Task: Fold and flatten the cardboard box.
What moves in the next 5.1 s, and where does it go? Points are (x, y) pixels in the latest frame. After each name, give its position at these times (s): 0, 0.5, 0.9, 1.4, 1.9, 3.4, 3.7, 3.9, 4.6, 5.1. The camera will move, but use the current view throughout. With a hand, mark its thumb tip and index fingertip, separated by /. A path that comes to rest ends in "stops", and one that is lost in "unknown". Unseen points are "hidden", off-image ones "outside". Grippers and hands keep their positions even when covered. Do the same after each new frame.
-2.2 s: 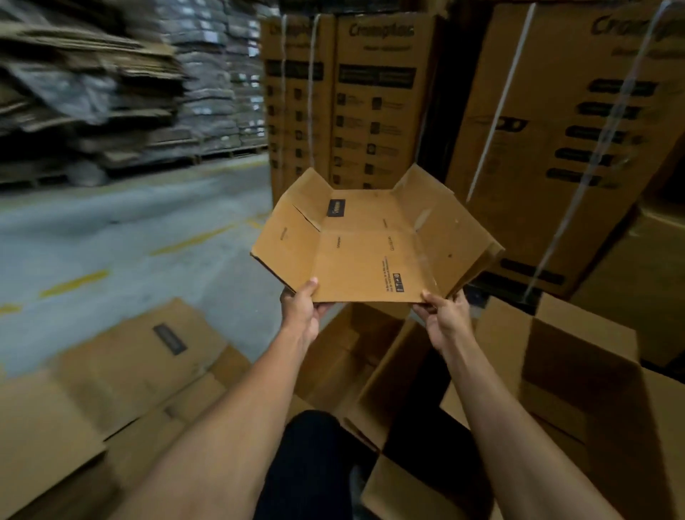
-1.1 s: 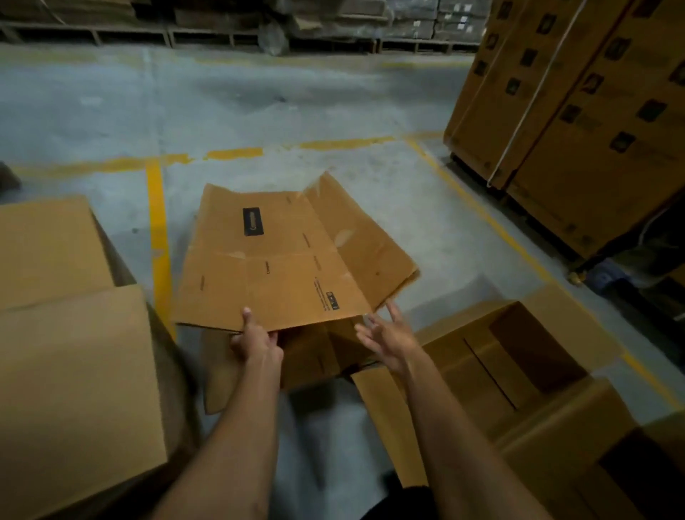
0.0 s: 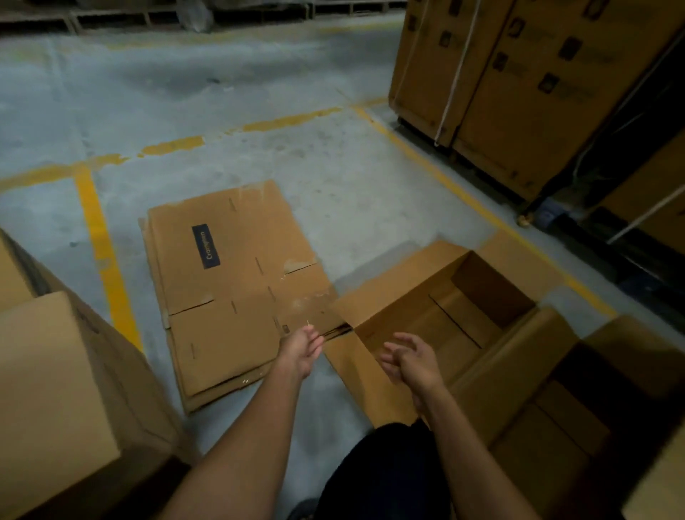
brown cardboard box with black label: (661, 493) (661, 493) (661, 493) outside outside outside outside outside outside (668, 488)
left hand: (312, 337)/(316, 331) (544, 396)/(556, 400) outside outside outside outside outside outside outside outside
right hand: (393, 352)/(393, 340) (604, 467)/(608, 450) outside outside outside outside unknown

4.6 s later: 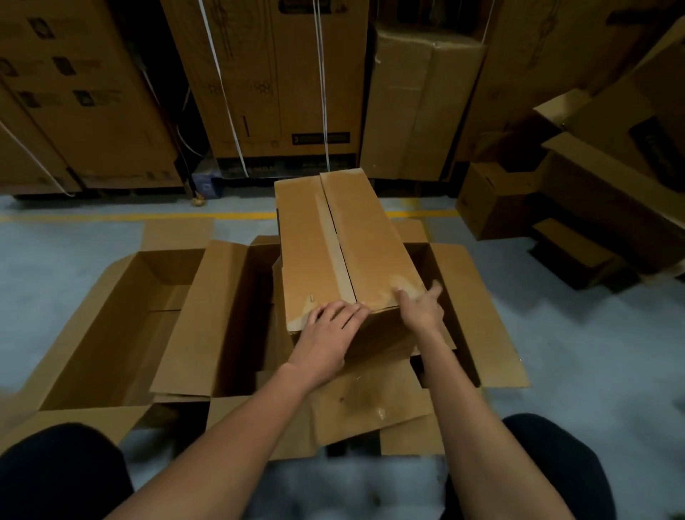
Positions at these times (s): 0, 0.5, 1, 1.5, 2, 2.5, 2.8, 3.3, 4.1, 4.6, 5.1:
brown cardboard box with black label: (348, 273) (327, 279) (331, 279) (344, 277) (324, 281) (326, 276) (323, 277) (320, 282) (323, 287) stops
left hand: (336, 343)/(368, 303) (341, 328)/(342, 305) (332, 326)/(318, 295) (320, 318)/(322, 294) (215, 331)/(172, 315) (265, 297)/(257, 287) (304, 281)/(291, 271) (299, 274)/(298, 286) (317, 344)/(325, 340) (344, 333)/(335, 335) (321, 260)/(321, 236)
right hand: (398, 282)/(436, 283) (344, 314)/(374, 271) (396, 277)/(414, 232) (401, 298)/(419, 302) (402, 309)/(406, 282) (395, 306)/(400, 277) (383, 278)/(394, 279) (413, 244)/(405, 276) (370, 301)/(377, 288) (390, 281)/(383, 261) (385, 268)/(381, 251)

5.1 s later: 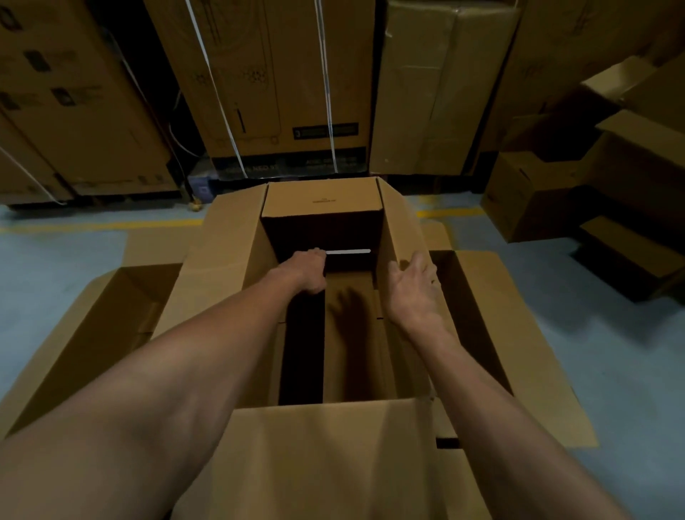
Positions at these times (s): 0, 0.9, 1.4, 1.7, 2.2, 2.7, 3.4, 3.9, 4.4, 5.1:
brown cardboard box with black label: (326, 316) (330, 315) (325, 311) (321, 299) (318, 316) (315, 308) (345, 223) (334, 240) (342, 235) (312, 263)
left hand: (321, 281)/(321, 250) (323, 203)/(321, 163) (310, 226)/(313, 184) (274, 262)/(270, 221) (238, 380)/(218, 333) (213, 316)/(213, 283) (260, 134)/(263, 89) (277, 112)/(294, 122) (293, 356)/(310, 413) (255, 330)/(255, 323)
right hand: (401, 294)/(396, 270) (406, 296)/(396, 274) (402, 296)/(393, 270) (398, 289)/(399, 260) (407, 343)/(422, 317) (410, 307)/(401, 274) (446, 291)/(447, 223) (412, 280)/(418, 228) (429, 261)/(437, 224) (420, 285)/(416, 262)

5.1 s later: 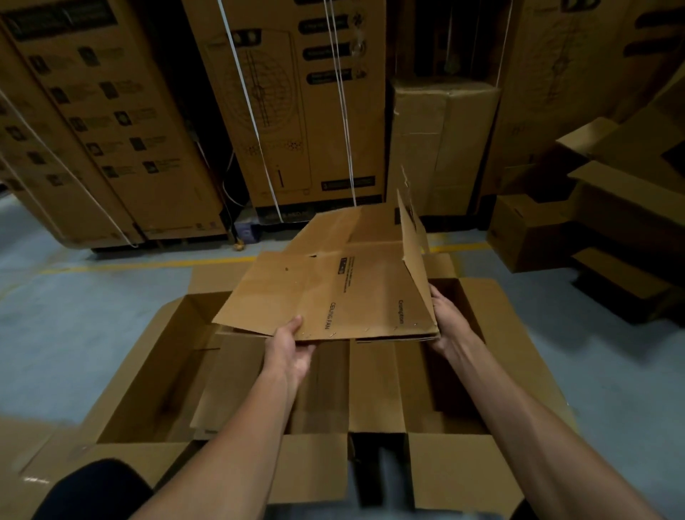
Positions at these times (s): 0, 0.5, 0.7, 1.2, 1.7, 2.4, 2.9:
brown cardboard box with black label: (342, 279) (343, 297) (346, 276) (326, 256) (212, 257) outside outside
left hand: (306, 323)/(305, 320) (299, 333)/(288, 327) (297, 313)/(284, 306) (249, 292)/(239, 283) (114, 317)/(105, 313) outside outside
right hand: (416, 293)/(414, 279) (437, 305)/(422, 305) (450, 268)/(440, 295) (414, 284)/(419, 281) (293, 293)/(301, 284) (60, 352)/(77, 342) outside

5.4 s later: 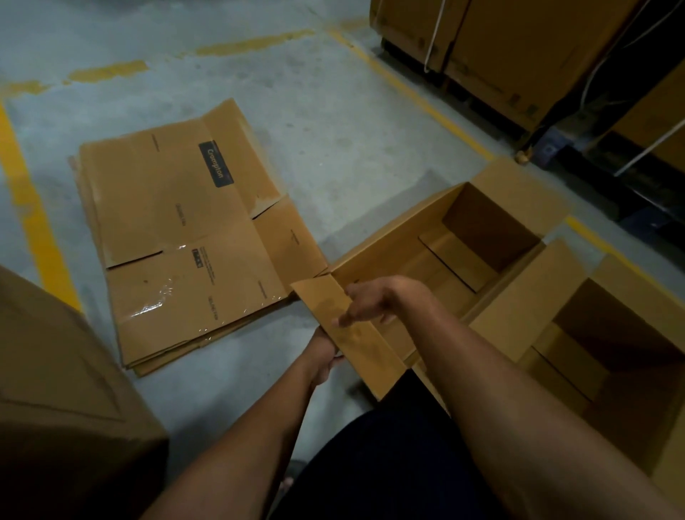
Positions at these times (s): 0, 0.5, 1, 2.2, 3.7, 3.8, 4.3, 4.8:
brown cardboard box with printed symbols: (433, 273) (422, 268) (426, 267) (428, 258) outside outside outside outside
right hand: (321, 335)/(345, 295) (348, 322)/(349, 313) (380, 313)/(367, 312) (385, 303)/(365, 280) outside outside outside outside

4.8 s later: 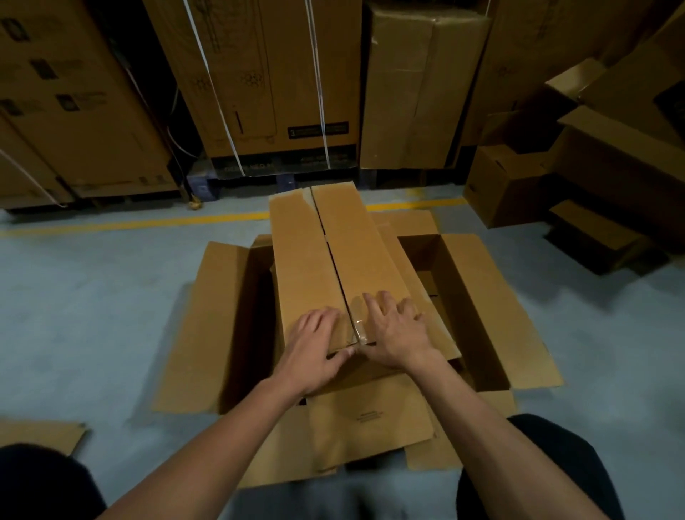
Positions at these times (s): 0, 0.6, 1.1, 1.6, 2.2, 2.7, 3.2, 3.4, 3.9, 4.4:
brown cardboard box with printed symbols: (342, 289) (357, 284) (336, 288) (330, 284) (339, 280) (337, 301) (342, 308) stops
left hand: (354, 346)/(340, 308) (366, 339)/(356, 318) (245, 315)/(248, 291) (300, 310)/(285, 286) (321, 301)/(328, 312) (371, 369)/(357, 362) (332, 398)/(346, 397) (344, 404)/(348, 395) (333, 335)/(327, 329) (333, 316)/(329, 297)
right hand: (352, 353)/(367, 293) (423, 309)/(435, 301) (405, 314)/(404, 280) (397, 291)/(399, 287) (444, 254)/(413, 279) (408, 299)/(409, 285) (393, 319)/(410, 291) (405, 329)/(413, 290) (402, 321)/(402, 275) (398, 314)/(392, 276)

